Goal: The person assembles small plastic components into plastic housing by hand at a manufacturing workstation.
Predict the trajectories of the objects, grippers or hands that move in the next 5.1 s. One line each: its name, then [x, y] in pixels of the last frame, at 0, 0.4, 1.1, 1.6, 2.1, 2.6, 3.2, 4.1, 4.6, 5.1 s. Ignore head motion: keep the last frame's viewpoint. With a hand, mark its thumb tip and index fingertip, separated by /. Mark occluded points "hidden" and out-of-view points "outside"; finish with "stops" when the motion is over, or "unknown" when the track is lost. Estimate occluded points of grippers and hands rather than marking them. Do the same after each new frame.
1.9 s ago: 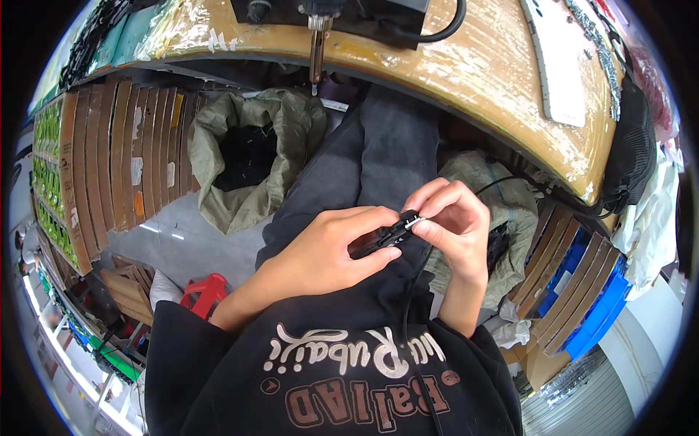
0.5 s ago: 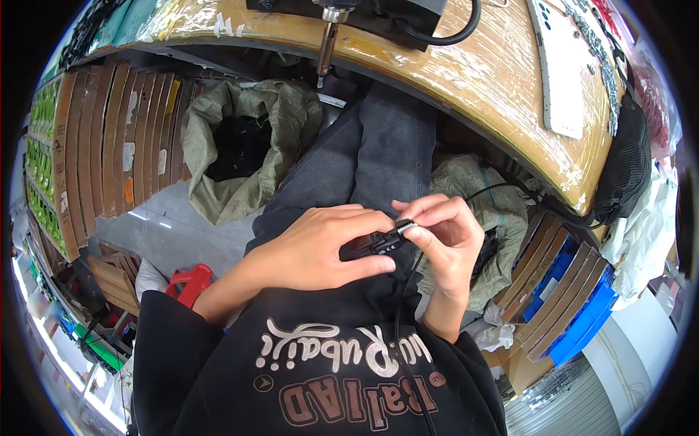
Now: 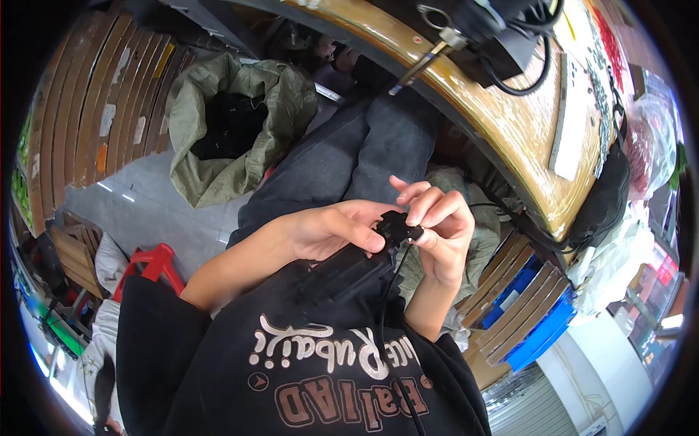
black plastic housing: [356, 262] [366, 204] [376, 174] [373, 171] [371, 168] [370, 166] [372, 182] hidden hidden hidden
small metal pin: [407, 186] [394, 137] [405, 98] [402, 95] [399, 89] [395, 84] [389, 108] hidden hidden hidden
left hand: [375, 240]/[409, 231] [376, 187]/[377, 164] [391, 154]/[386, 121] [385, 146]/[382, 117] [386, 138]/[381, 110] [382, 131]/[380, 102] [382, 155]/[373, 122] [363, 174]/[365, 142] [236, 105]/[250, 95] unknown
right hand: [409, 237]/[424, 223] [410, 209]/[407, 161] [385, 244]/[386, 164] [393, 216]/[382, 159] [398, 214]/[382, 155] [383, 219]/[383, 147] [383, 218]/[383, 170] [468, 268]/[476, 268] [589, 131]/[597, 126] [592, 129]/[594, 126]

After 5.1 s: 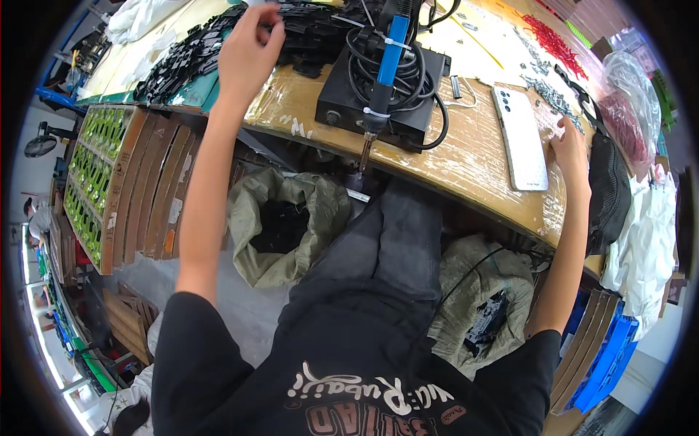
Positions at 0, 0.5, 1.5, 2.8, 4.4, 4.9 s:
black plastic housing: hidden hidden [399, 238] [406, 281] [363, 243] [364, 234]
small metal pin: hidden hidden [459, 238] [438, 270] [373, 188] [371, 178]
left hand: [280, 31]/[277, 15] outside [377, 260]/[355, 224] [413, 289]/[416, 272] [370, 222]/[366, 206] [370, 213]/[367, 196]
right hand: [560, 136]/[562, 132] [567, 150]/[570, 145] [460, 245]/[464, 230] [438, 279]/[450, 264] [384, 269]/[380, 247] [380, 268]/[381, 240]

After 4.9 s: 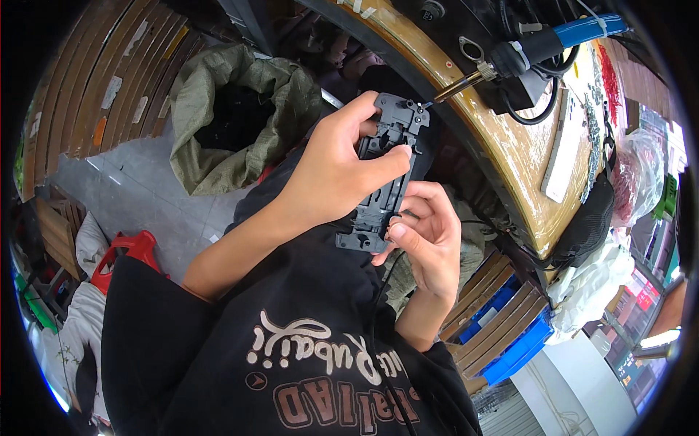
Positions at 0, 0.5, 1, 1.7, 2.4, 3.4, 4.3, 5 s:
black plastic housing: [382, 177] [384, 175] [384, 172] [385, 166] [377, 166] [377, 166] [432, 271] hidden
small metal pin: [421, 107] [422, 105] [421, 103] [423, 97] [410, 97] hidden hidden hidden
left hand: [406, 154]/[406, 128] [406, 151]/[405, 128] [406, 149]/[406, 126] [407, 143]/[409, 118] [397, 139]/[397, 116] [402, 133]/[398, 107] [361, 137]/[359, 129] [259, 32]/[257, 21]
right hand: [391, 227]/[399, 188] [392, 227]/[401, 187] [391, 224]/[400, 184] [394, 216]/[402, 178] [390, 212]/[398, 180] [396, 210]/[402, 177] [426, 286]/[431, 284] [585, 149]/[592, 147]

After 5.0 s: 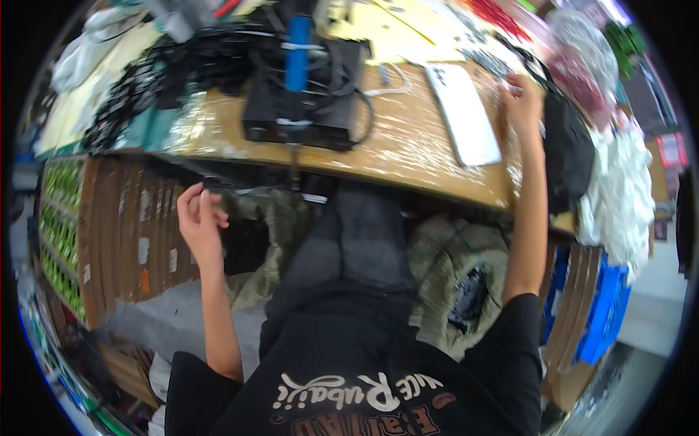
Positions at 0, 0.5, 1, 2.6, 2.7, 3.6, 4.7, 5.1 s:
black plastic housing: hidden hidden [249, 35] [358, 270] [362, 274] [357, 273] [365, 277] [364, 280]
left hand: [206, 192]/[204, 185] [180, 78]/[182, 56] [233, 45]/[236, 33] [351, 254]/[337, 215] [364, 263]/[346, 226] [367, 274]/[366, 236] [380, 285]/[368, 251] [379, 287]/[369, 257]
right hand: [501, 89]/[508, 80] [504, 83]/[498, 78] [498, 103]/[499, 99] [386, 264]/[398, 242] [382, 268]/[394, 247] [398, 255]/[396, 247] [388, 267]/[395, 253] [387, 266]/[394, 251]

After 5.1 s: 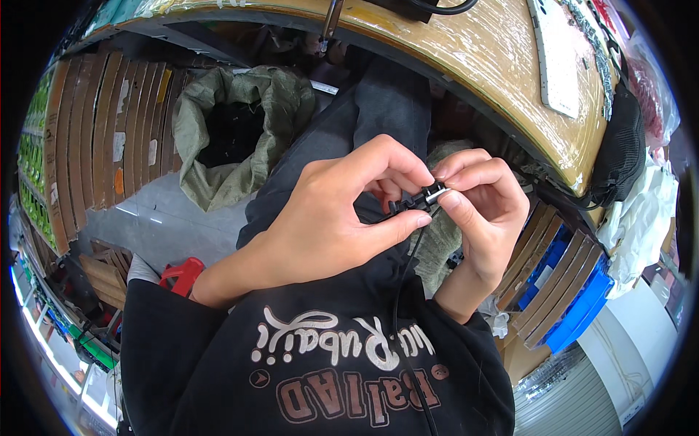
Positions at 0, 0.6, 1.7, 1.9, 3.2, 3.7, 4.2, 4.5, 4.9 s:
black plastic housing: [402, 211] [384, 251] [321, 137] [322, 137] [322, 126] [320, 125] [330, 133] [472, 193] hidden
small metal pin: [437, 196] [445, 204] [324, 52] [325, 52] [326, 42] hidden hidden hidden hidden
left hand: [418, 225]/[420, 181] [396, 177]/[404, 162] [324, 90]/[319, 72] [326, 89]/[321, 70] [324, 82]/[322, 59] [322, 78]/[323, 57] [333, 93]/[331, 78] [265, 101]/[275, 98] [249, 79]/[260, 77]
right hand: [438, 199]/[454, 182] [445, 203]/[446, 190] [343, 182]/[341, 127] [344, 182]/[343, 129] [340, 170]/[340, 118] [338, 167]/[339, 115] [348, 172]/[350, 127] [463, 215]/[478, 199] [462, 249]/[476, 246]

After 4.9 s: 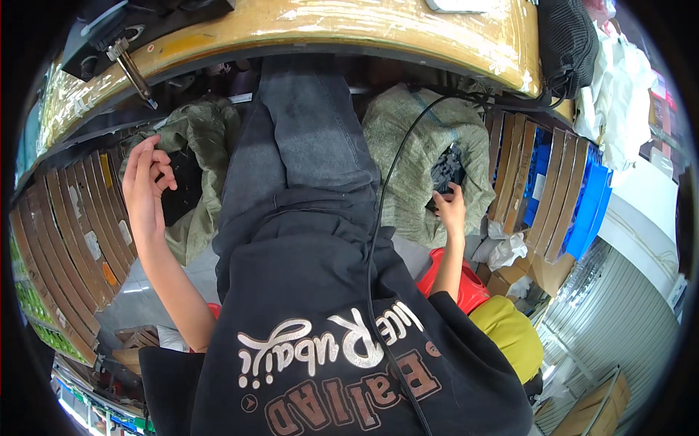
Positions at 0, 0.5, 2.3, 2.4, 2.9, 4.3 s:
black plastic housing: hidden hidden [241, 127] [282, 167] [286, 200] [263, 241]
small metal pin: hidden hidden [489, 50] [403, 72] [357, 132] [320, 175]
left hand: [147, 147]/[157, 137] [116, 160]/[125, 149] [207, 193]/[185, 161] [261, 206]/[249, 178] [273, 225]/[261, 196] [162, 185]/[269, 175]
right hand: [438, 193]/[451, 184] [505, 4]/outside [490, 61]/[509, 40] [408, 97]/[434, 58] [371, 141]/[387, 114] [324, 179]/[342, 158]

